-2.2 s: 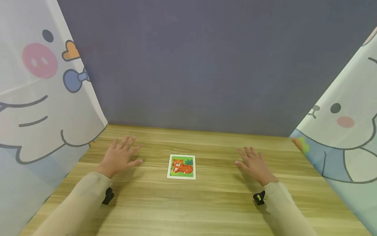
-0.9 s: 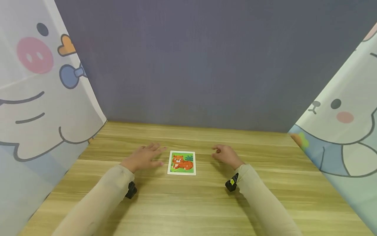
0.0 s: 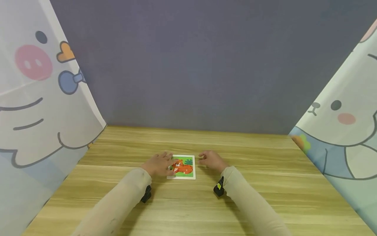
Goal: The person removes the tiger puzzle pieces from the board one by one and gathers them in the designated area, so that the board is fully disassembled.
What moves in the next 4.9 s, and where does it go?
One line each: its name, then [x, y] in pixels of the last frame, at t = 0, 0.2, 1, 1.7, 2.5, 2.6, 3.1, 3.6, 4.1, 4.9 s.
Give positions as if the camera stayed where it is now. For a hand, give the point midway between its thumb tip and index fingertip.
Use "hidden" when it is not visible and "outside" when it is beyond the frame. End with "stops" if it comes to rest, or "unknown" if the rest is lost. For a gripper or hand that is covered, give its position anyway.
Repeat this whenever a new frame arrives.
right hand: [197, 162] [196, 161] [191, 162] [189, 165] [188, 163] [188, 164] [188, 165] [187, 162] stops

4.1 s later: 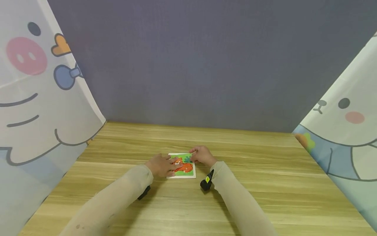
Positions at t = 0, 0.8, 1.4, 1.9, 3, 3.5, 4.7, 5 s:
green puzzle piece with teal leaf: [188, 158] [187, 157] [186, 156] [187, 157] [198, 157] [205, 155] [221, 153] [223, 154]
right hand: [188, 159] [188, 157] [188, 156] [186, 159] [198, 158] [205, 156] [222, 153] [225, 154]

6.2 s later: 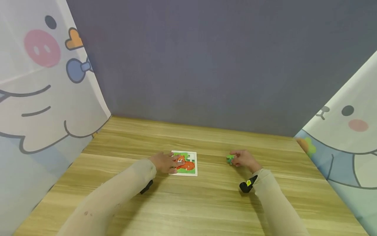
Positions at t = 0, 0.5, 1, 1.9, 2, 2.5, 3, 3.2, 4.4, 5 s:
right hand: [232, 160] [233, 162] [232, 163] [222, 159] [219, 159] [206, 158] [193, 155] [191, 155] [186, 159] [185, 156]

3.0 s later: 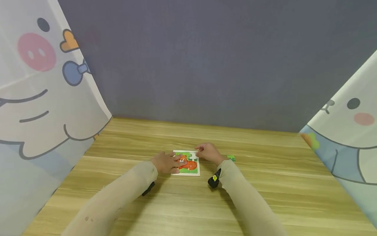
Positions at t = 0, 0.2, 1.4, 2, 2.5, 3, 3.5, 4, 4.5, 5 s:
green and orange puzzle piece: [186, 155] [186, 155] [186, 155] [185, 154] [188, 153] [193, 152] [202, 152] [209, 153] [213, 153] [216, 154]
right hand: [194, 154] [193, 155] [188, 159] [187, 156] [190, 154] [197, 153] [206, 154] [213, 155] [217, 155] [221, 155]

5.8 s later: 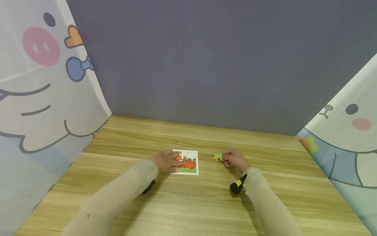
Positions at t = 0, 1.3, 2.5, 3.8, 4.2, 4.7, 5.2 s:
right hand: [223, 159] [216, 156] [196, 162] stops

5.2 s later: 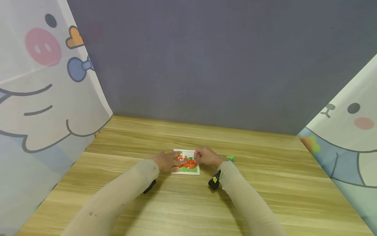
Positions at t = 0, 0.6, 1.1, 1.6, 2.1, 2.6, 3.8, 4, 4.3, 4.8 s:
mostly orange puzzle piece: [192, 161] [192, 160] [196, 160] [203, 157] [210, 158] [217, 156] [236, 158] [239, 157] [243, 158] [247, 159]
right hand: [194, 163] [195, 161] [198, 161] [206, 159] [212, 158] [220, 155] [240, 157] [244, 157] [248, 157] [251, 159]

